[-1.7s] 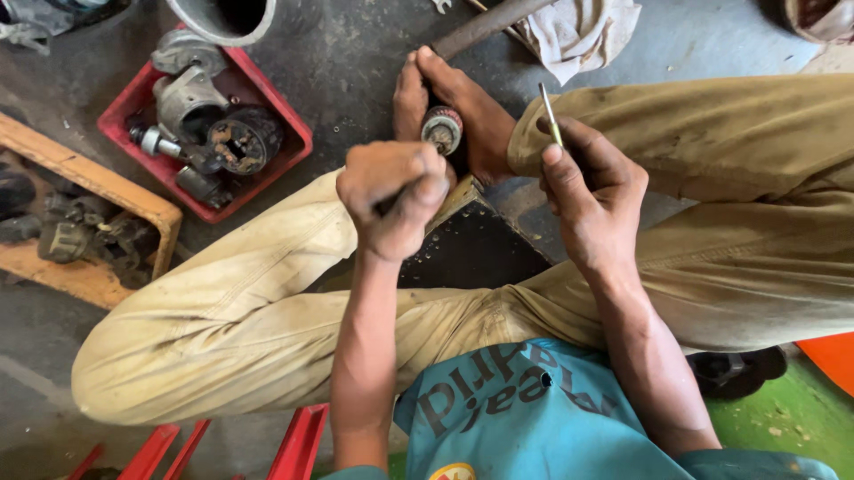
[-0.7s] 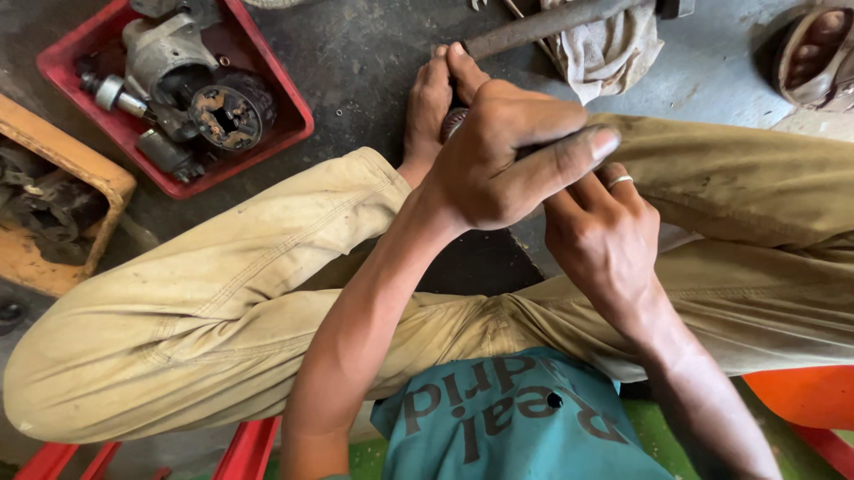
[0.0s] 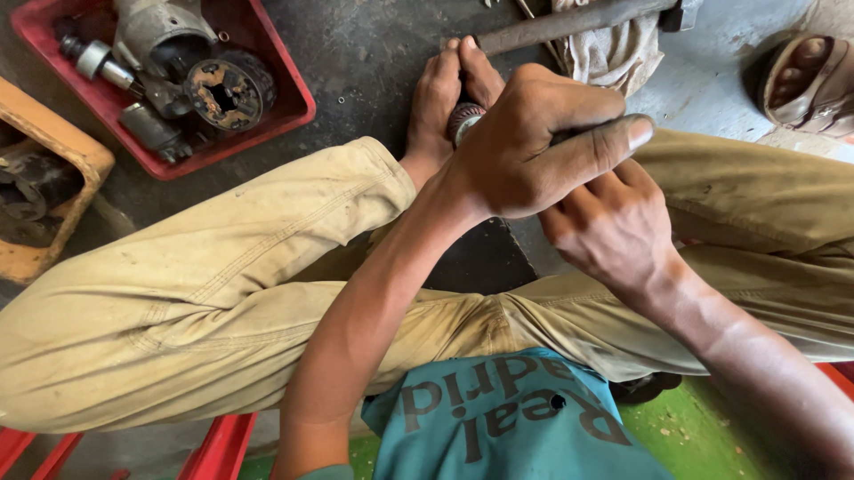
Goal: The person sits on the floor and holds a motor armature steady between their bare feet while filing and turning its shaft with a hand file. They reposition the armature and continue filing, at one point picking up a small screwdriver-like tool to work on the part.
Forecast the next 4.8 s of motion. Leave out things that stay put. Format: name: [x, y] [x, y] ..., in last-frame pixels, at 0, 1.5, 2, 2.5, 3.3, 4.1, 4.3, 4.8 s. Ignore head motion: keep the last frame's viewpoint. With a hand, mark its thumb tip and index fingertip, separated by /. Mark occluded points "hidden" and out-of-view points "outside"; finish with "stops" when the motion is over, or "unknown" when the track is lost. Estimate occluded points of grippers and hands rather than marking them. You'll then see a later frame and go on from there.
left hand: [635, 137]/[587, 148] [683, 127]/[626, 140] [697, 118]/[668, 140] [687, 123]/[644, 140] [682, 122]/[622, 136] [679, 113]/[626, 126] [681, 109]/[629, 126] [677, 104]/[625, 123]
right hand: [561, 206]/[555, 186] [547, 199]/[535, 177] [561, 204]/[549, 172] [560, 199]/[551, 149] [580, 173]/[563, 120] [589, 123]/[570, 88] [589, 114]/[572, 80] [581, 102]/[572, 73]

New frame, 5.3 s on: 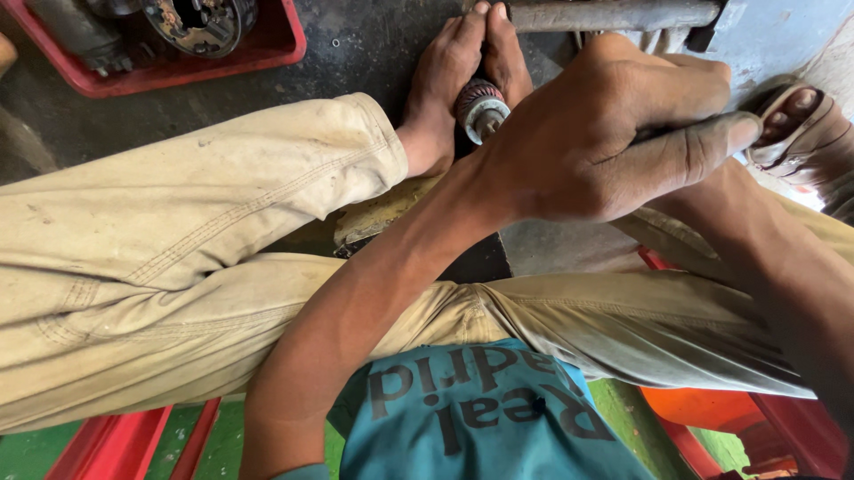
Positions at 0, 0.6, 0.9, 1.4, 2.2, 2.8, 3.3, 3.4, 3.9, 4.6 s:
small yellow-handled screwdriver: hidden hidden hidden hidden [606, 182] [593, 179] [576, 178] stops
left hand: [740, 146]/[675, 141] [746, 159]/[687, 151] [737, 161]/[686, 156] [739, 162]/[693, 159] [562, 181]/[500, 192] [473, 206]/[442, 216] [497, 222]/[461, 228] [497, 216]/[457, 225] [473, 224]/[448, 230] [489, 250]/[453, 239]
right hand: [604, 104]/[602, 74] [601, 102]/[603, 77] [599, 100]/[605, 76] [604, 114]/[619, 90] [622, 195]/[633, 192] [601, 191]/[619, 184] [585, 190]/[602, 186] stops

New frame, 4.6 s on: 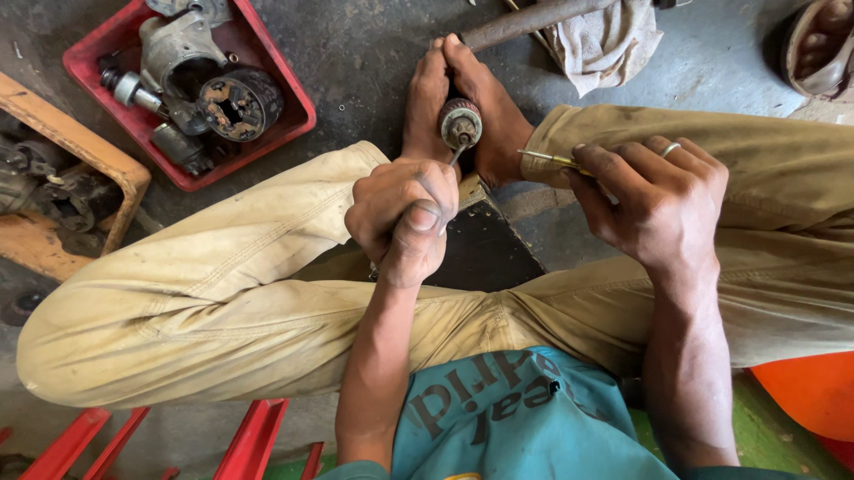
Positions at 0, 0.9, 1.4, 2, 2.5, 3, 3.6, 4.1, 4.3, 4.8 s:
small yellow-handled screwdriver: [562, 161] [560, 163] [534, 180] [512, 214] [519, 219] [520, 216] [520, 208] [524, 209] [526, 217] [525, 222]
long steel screwdriver: [455, 159] [470, 153] [466, 160] [475, 191] [486, 210] [489, 212] [490, 209] [492, 214] [495, 219] [484, 214]
left hand: [423, 215]/[427, 227] [531, 202]/[496, 224] [504, 224]/[466, 246] [540, 287]/[489, 291] [563, 302]/[509, 313] [564, 309]/[510, 316] [561, 307]/[511, 311] [565, 319]/[504, 318] [573, 330]/[506, 324] [555, 325]/[491, 319]
right hand: [575, 170]/[582, 156] [568, 172]/[582, 157] [539, 204]/[548, 178] [518, 228]/[509, 217] [525, 228]/[512, 227] [529, 225]/[508, 232] [529, 212]/[519, 216] [536, 213]/[526, 209] [540, 222]/[527, 217] [540, 224]/[520, 217]

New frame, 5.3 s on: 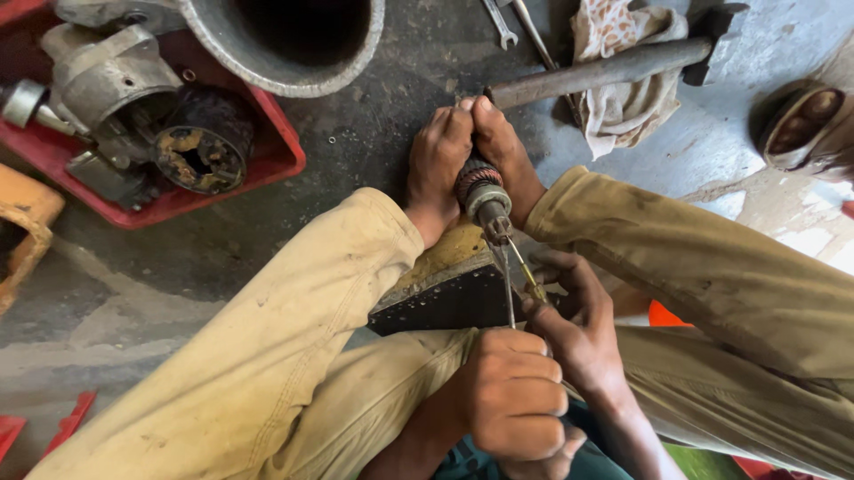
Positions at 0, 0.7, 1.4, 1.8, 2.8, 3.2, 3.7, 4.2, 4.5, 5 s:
small yellow-handled screwdriver: [528, 275] [533, 265] [522, 256] [540, 262] [534, 285] [527, 274] [524, 286] [523, 255] stops
left hand: [581, 430]/[523, 424] [592, 432]/[542, 426] [595, 438]/[548, 434] [592, 451]/[563, 438] [587, 445]/[546, 435] [589, 450]/[555, 439] [570, 464]/[550, 445] [582, 458]/[550, 442] [576, 462]/[537, 442] [565, 454]/[517, 435]
right hand: [529, 295]/[532, 268] [568, 327]/[549, 259] [552, 297]/[537, 250] [551, 287]/[544, 258] [537, 316]/[541, 279] [531, 321]/[533, 279] [525, 322]/[528, 272] [545, 323]/[528, 258] [542, 310]/[528, 256] [542, 297]/[527, 260]

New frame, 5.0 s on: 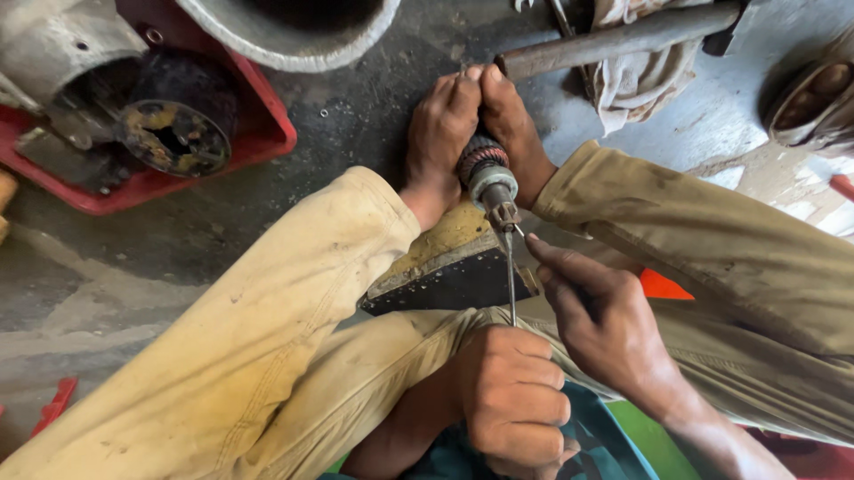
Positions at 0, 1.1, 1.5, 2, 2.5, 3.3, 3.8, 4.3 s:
small yellow-handled screwdriver: [524, 236] [520, 234] [519, 233] [515, 234] [513, 230] [573, 219] [539, 255] [548, 252]
left hand: [576, 443]/[527, 424] [576, 456]/[540, 433] [585, 447]/[539, 430] [586, 445]/[535, 433] [588, 438]/[538, 429] [578, 408]/[532, 411] [566, 420]/[514, 412] [583, 417]/[522, 410]
right hand: [549, 282]/[533, 243] [552, 271]/[529, 246] [552, 268]/[528, 248] [552, 267]/[521, 249] [554, 262]/[519, 243] [581, 244]/[567, 203] [544, 283]/[540, 240] [547, 275]/[551, 233]

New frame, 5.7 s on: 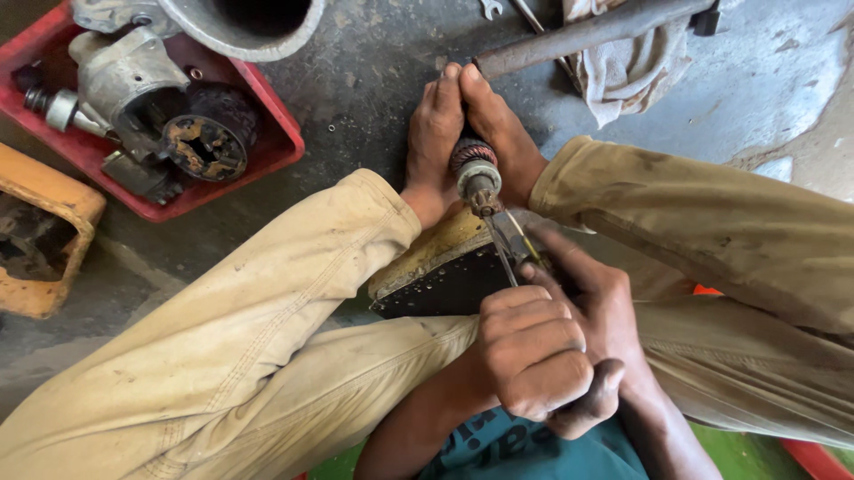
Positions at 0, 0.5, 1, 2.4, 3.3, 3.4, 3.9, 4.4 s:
small yellow-handled screwdriver: [530, 247] [525, 253] [534, 249] [513, 235] [523, 231] [532, 235] [522, 237] [525, 231]
long steel screwdriver: [506, 264] [510, 271] [508, 280] [504, 283] [504, 284] [506, 286] stops
left hand: [592, 358]/[539, 372] [602, 394]/[550, 385] [600, 411]/[536, 399] [587, 425]/[529, 408] [582, 421]/[521, 411] [588, 424]/[528, 413] stops
right hand: [529, 273]/[533, 229] [524, 278]/[524, 233] [535, 278]/[538, 234] [462, 122]/[451, 70] [550, 277]/[538, 233] [558, 281]/[548, 239] [537, 295]/[535, 237] [559, 277]/[540, 227]

